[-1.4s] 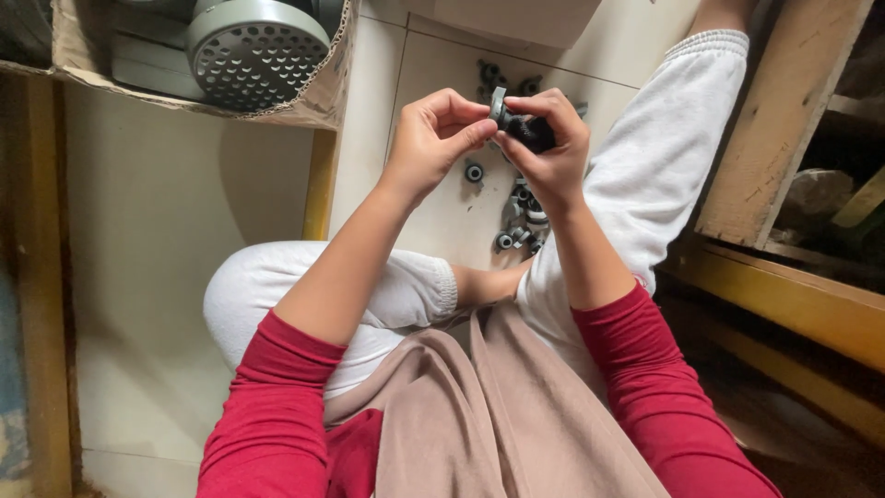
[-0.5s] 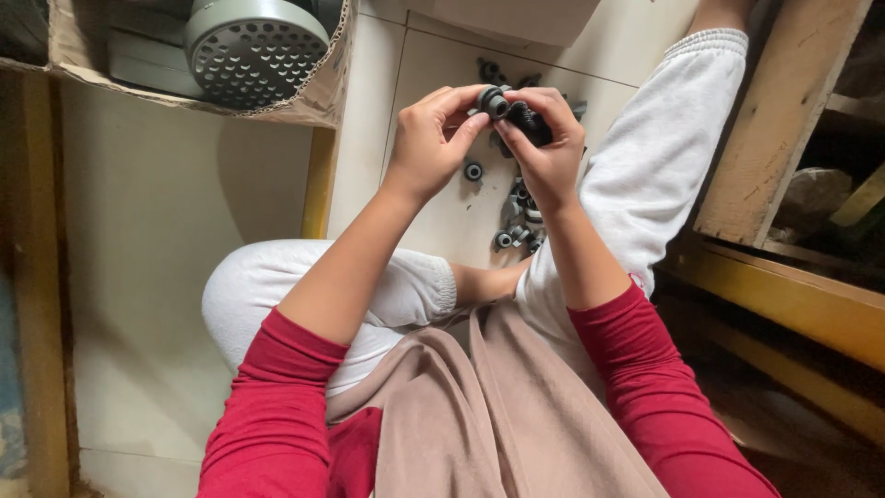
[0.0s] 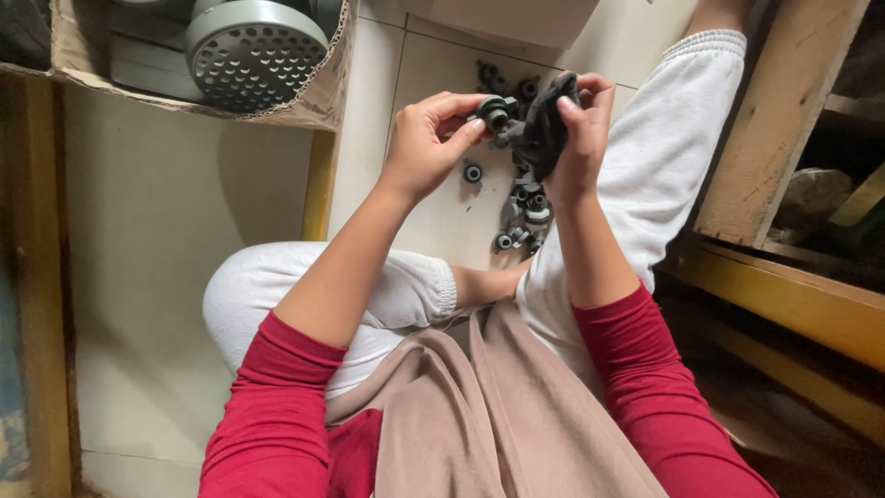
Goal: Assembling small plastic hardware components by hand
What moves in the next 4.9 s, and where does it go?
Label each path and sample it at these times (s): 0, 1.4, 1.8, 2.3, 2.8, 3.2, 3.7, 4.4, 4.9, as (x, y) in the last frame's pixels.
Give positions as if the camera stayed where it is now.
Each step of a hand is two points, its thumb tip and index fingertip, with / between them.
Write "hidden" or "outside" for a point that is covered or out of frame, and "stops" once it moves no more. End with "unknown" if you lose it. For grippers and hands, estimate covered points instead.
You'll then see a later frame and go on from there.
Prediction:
dark grey cloth: (545, 127) (522, 147) (525, 145) (516, 138) (531, 135) (520, 138) (512, 142) (507, 142) (503, 157)
small grey plastic knob: (496, 115) (509, 116) (509, 112) (481, 103) (508, 133) (502, 137) (492, 118) (489, 118) (484, 116)
left hand: (481, 125)/(495, 102) (497, 134)/(503, 105) (495, 125)/(494, 106) (479, 113)/(475, 92) (500, 142)/(507, 122) (502, 146)/(505, 127) (482, 128)/(489, 99) (487, 123)/(482, 96) (495, 124)/(476, 103)
right hand: (563, 104)/(575, 90) (529, 113)/(534, 110) (533, 118)/(544, 124) (508, 125)/(508, 122) (528, 112)/(525, 112) (524, 107)/(524, 111) (509, 122)/(510, 120) (500, 122)/(501, 124) (488, 145)/(493, 100)

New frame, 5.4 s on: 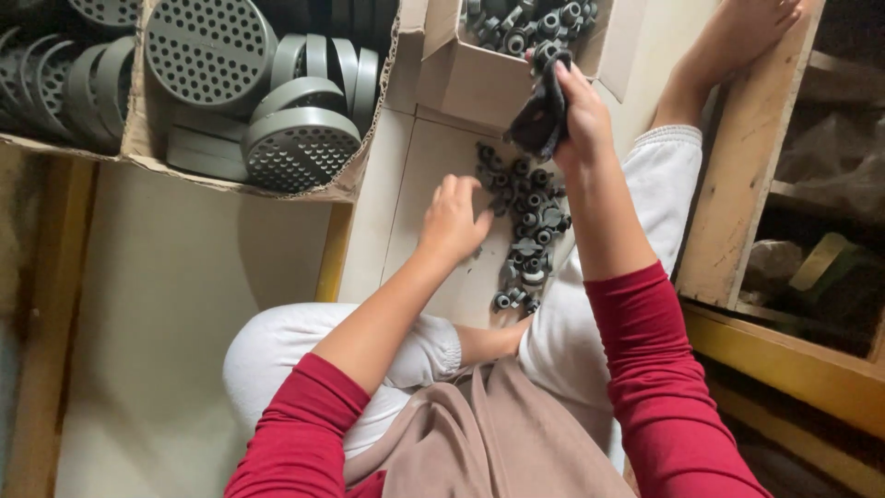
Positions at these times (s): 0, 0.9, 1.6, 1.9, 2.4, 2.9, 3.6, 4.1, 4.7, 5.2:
dark grey cloth: (539, 113) (534, 207) (507, 201) (525, 215) (508, 221) (498, 221) (515, 191) (508, 217) (513, 199) (520, 202)
small grey plastic knob: (486, 224) (487, 204) (498, 183) (512, 190) (496, 199) (483, 189) (492, 194) (501, 200) (492, 183) (497, 184)
left hand: (489, 211)/(477, 189) (488, 213)/(483, 197) (493, 197)/(494, 173) (507, 199)/(508, 176) (501, 211)/(491, 190) (493, 195)/(480, 167) (498, 207)/(497, 176) (505, 212)/(498, 191) (486, 184)/(486, 176) (489, 181)/(493, 171)
right hand: (556, 64)/(538, 52) (538, 201)/(544, 176) (521, 168)/(510, 155) (539, 173)/(518, 181) (508, 189)/(493, 183) (505, 181)/(479, 180) (506, 173)/(503, 178) (512, 173)/(505, 157) (507, 181)/(507, 171) (514, 181)/(513, 175)

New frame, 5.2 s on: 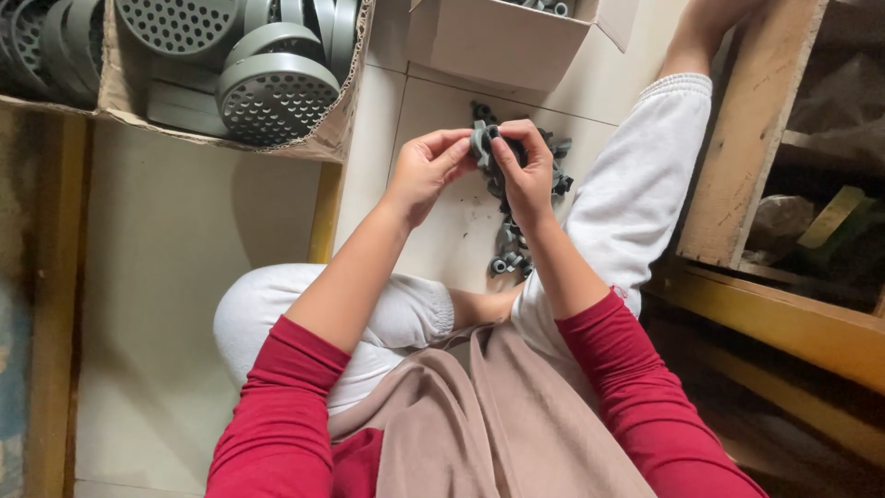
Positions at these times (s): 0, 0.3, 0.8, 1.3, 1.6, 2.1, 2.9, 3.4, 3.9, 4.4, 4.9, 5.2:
dark grey cloth: (503, 160) (488, 173) (491, 175) (495, 167) (501, 175) (506, 156) (487, 171) (485, 186) (504, 204) (490, 180) (507, 172) (508, 168)
small grey plastic knob: (481, 142) (468, 126) (458, 117) (480, 127) (494, 145) (481, 145) (467, 134) (473, 163) (489, 167) (480, 143) (478, 131) (485, 143)
left hand: (472, 139)/(478, 129) (454, 126)/(464, 112) (447, 125)/(447, 111) (472, 137)/(469, 122) (483, 144)/(488, 129) (493, 154)/(478, 129) (473, 147)/(461, 122) (472, 176)/(476, 151) (484, 175)/(493, 147) (479, 154)/(479, 121) (472, 140)/(474, 111) (480, 150)/(480, 123)
right hand: (497, 138)/(496, 132) (492, 144)/(486, 139) (487, 151)/(487, 148) (498, 138)/(493, 135) (509, 129)/(489, 111) (480, 148)/(492, 137) (481, 158)/(474, 117) (466, 180)/(473, 165) (495, 158)/(496, 173) (496, 149)/(492, 143) (514, 148)/(508, 135) (493, 154)/(500, 138)

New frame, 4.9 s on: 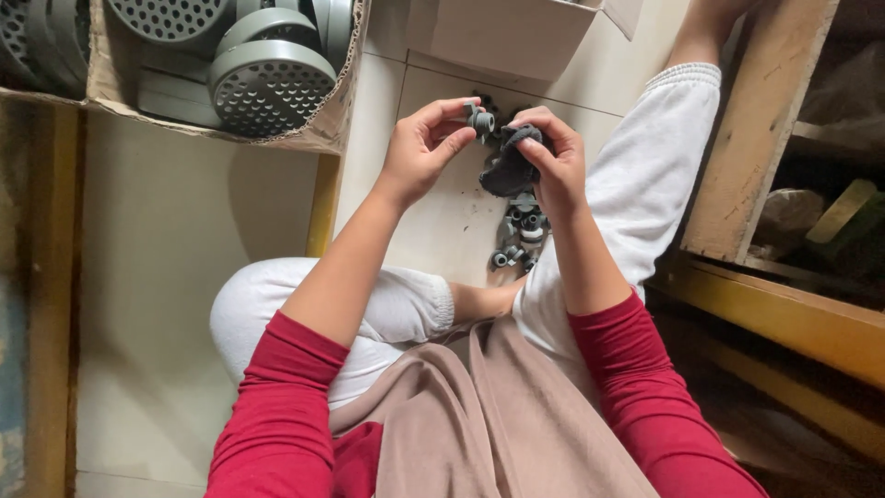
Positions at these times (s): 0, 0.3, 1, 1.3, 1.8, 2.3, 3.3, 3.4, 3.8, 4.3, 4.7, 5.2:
dark grey cloth: (510, 163) (512, 160) (503, 168) (503, 154) (504, 152) (489, 165) (505, 162) (508, 168) (523, 145) outside (555, 122) (561, 183)
small grey plastic knob: (481, 120) (488, 133) (474, 118) (485, 127) (483, 129) (486, 132) (499, 137) (493, 131) (523, 91) hidden hidden hidden
left hand: (475, 130)/(477, 100) (483, 141)/(483, 112) (472, 125)/(479, 93) (478, 133)/(483, 102) (484, 144)/(477, 107) (481, 145)/(475, 119) (490, 147)/(489, 109) (489, 143)/(483, 106) (494, 132)/(481, 74) (502, 239)/(527, 200) (495, 220)/(515, 197) (511, 229)/(513, 211)
right hand: (519, 138)/(512, 125) (497, 145)/(504, 129) (509, 144)/(510, 131) (509, 131)/(511, 107) (507, 133)/(506, 113) (507, 138)/(502, 117) (523, 118)/(523, 112) (519, 126)/(516, 109) (543, 88)/(516, 78) outside (567, 101)/(559, 79) (544, 185)/(566, 151)

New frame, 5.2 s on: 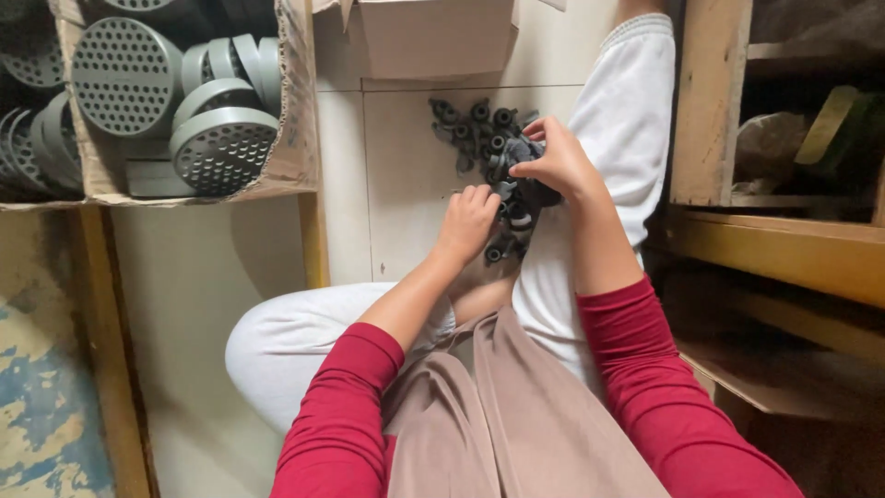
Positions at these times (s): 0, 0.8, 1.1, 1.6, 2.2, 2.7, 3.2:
dark grey cloth: (530, 166) (527, 175) (549, 162) (530, 183) (468, 218) (474, 221) (476, 197)
small grey plastic knob: hidden hidden (484, 208) (469, 195) (461, 184) (457, 188) (453, 197)
left hand: (498, 222)/(493, 204) (492, 237)/(498, 202) (484, 221)/(487, 198) (468, 208)/(467, 178) (453, 198)/(472, 180) (460, 198)/(455, 176) (451, 196)/(451, 184)
right hand: (512, 172)/(528, 134) (512, 169)/(523, 145) (555, 150)/(544, 131) (547, 174)/(525, 152) (467, 199)/(458, 179) (471, 210)/(470, 200) (483, 196)/(471, 182)

